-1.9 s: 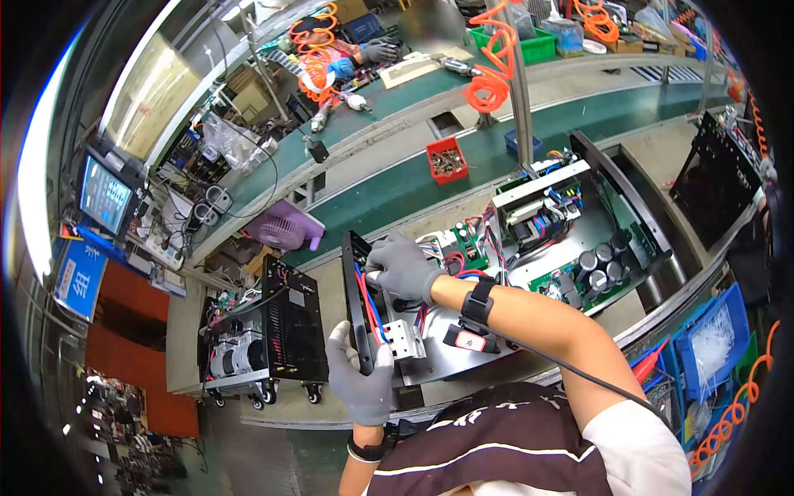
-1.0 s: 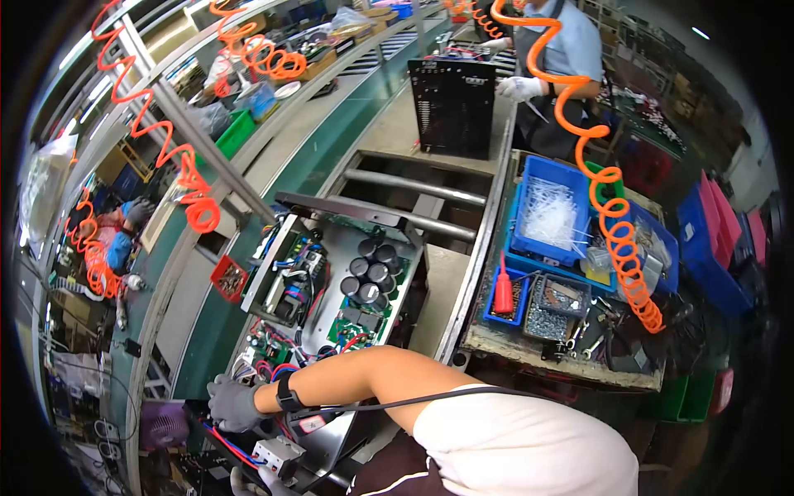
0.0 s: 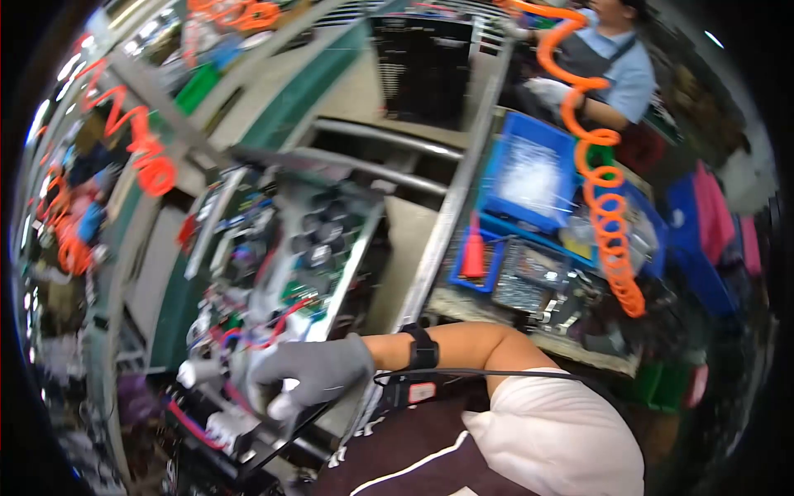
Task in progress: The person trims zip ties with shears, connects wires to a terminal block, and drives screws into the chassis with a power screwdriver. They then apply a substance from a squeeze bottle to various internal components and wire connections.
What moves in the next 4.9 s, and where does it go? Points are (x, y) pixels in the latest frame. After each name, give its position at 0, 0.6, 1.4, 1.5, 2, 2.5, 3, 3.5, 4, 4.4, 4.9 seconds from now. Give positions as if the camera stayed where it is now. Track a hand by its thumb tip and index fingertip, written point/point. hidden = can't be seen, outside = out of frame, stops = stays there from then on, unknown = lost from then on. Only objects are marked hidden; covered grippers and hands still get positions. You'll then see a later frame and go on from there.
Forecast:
silver and black pneumatic screwdriver: (127, 172) (127, 172) (127, 172) (127, 172) (122, 177) (142, 179) (137, 321) (153, 337) (159, 340) (160, 341) (164, 348)
left hand: (279, 467)/(291, 459) (493, 276)/(506, 292) (368, 352)/(378, 329) (282, 433)/(276, 408) (225, 439)/(186, 444) (216, 436)/(184, 446) (186, 406)/(187, 426) stops
right hand: (280, 413)/(271, 403) (578, 293)/(571, 291) (438, 250)/(416, 247) (255, 248)/(236, 233) (127, 194)/(127, 171) (155, 174)/(159, 166) (167, 302)/(146, 292) (184, 325)/(163, 311) (191, 328)/(169, 315) (194, 330)/(172, 315) (198, 330)/(174, 324)

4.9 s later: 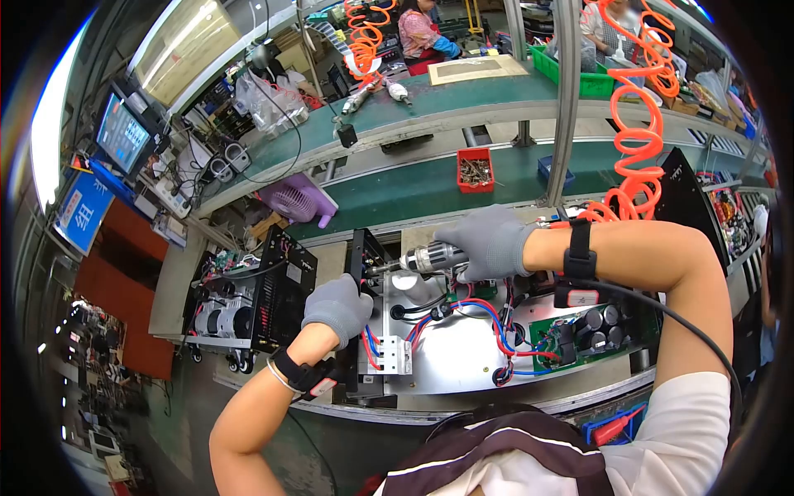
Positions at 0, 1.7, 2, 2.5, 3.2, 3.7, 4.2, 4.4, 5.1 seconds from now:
silver and black pneumatic screwdriver: (435, 258) (506, 70) (519, 80) stops
open metal chassis with circuit boards and wires: (496, 315) (496, 315) (496, 315) (513, 309) (514, 306) (494, 283) (507, 289) (509, 304) (509, 304)
left hand: (362, 296)/(345, 294) (373, 378)/(362, 338) (375, 367)/(359, 340) (362, 324)/(355, 331) (407, 315)/(382, 303) (354, 274)/(350, 263) (360, 288)/(362, 279) (353, 273)/(359, 266) (353, 369)/(372, 351)
right hand: (470, 277)/(449, 242) (510, 110)/(504, 90) (619, 169)/(593, 128) (664, 341)/(669, 297) (653, 334)/(660, 315) (641, 332)/(662, 298) (644, 364)/(664, 334) (607, 449)/(609, 435) (594, 430)/(613, 417)

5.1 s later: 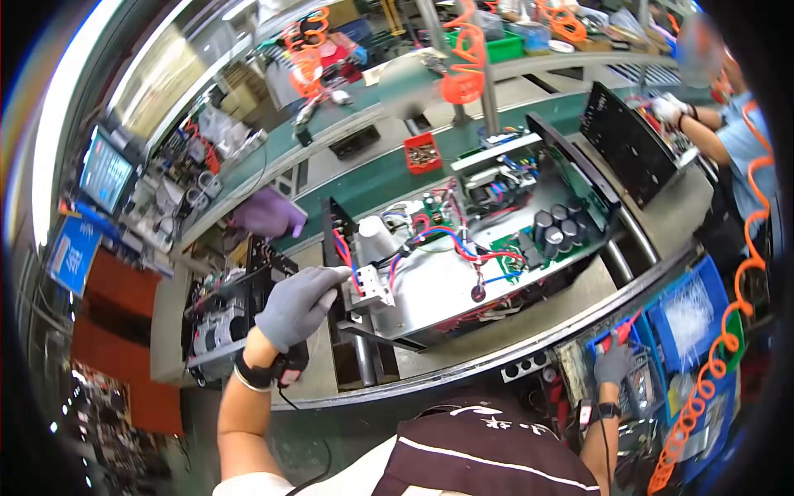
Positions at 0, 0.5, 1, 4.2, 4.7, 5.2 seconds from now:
red squeeze bottle: (617, 339) (622, 343) (618, 368) hidden hidden (579, 314)
left hand: (333, 294)/(345, 274) (381, 306)/(363, 265) (369, 320)/(374, 292) unknown
right hand: (600, 348)/(614, 330) (615, 353)/(629, 345) (633, 376)/(618, 369) unknown

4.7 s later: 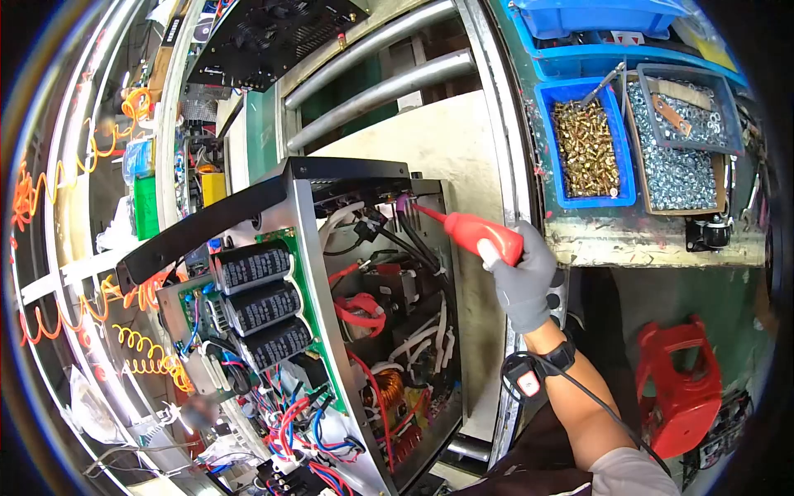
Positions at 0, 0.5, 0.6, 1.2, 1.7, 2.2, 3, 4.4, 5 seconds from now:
red squeeze bottle: hidden (486, 223) (486, 226) (480, 219) (510, 236) (511, 267) (443, 272) (616, 356) (645, 360)

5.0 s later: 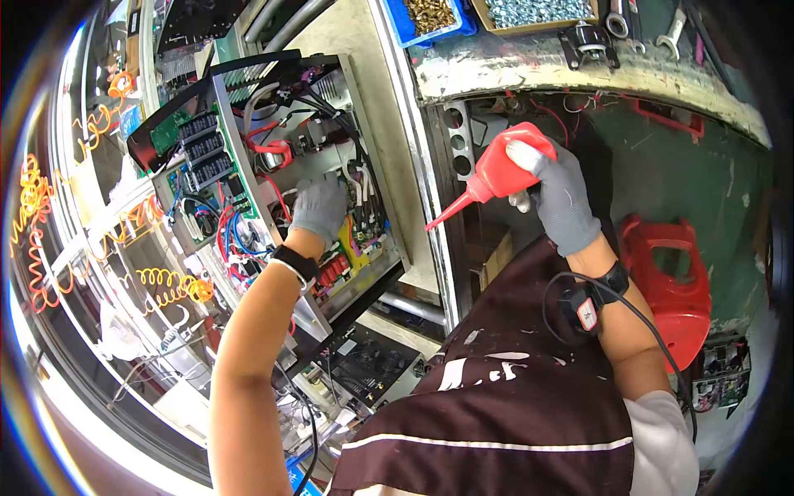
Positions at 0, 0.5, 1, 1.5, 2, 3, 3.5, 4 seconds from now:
red squeeze bottle: (509, 165) (516, 186) (459, 183) (407, 182) (246, 114) (197, 227) (176, 235) (169, 222)
left hand: (334, 198)/(332, 196) (337, 196)/(335, 190) (242, 321)/(216, 266) (375, 239)/(391, 231) (399, 210)/(392, 210) (347, 332)/(361, 315) (259, 377)/(245, 375) (259, 373)/(250, 372)
right hand: (523, 145)/(508, 146) (530, 170)/(517, 169) (465, 174)/(462, 168) (403, 161)/(405, 163) (213, 96)/(250, 98) (205, 223)/(188, 230) (182, 236)/(169, 235) (171, 227)/(165, 216)

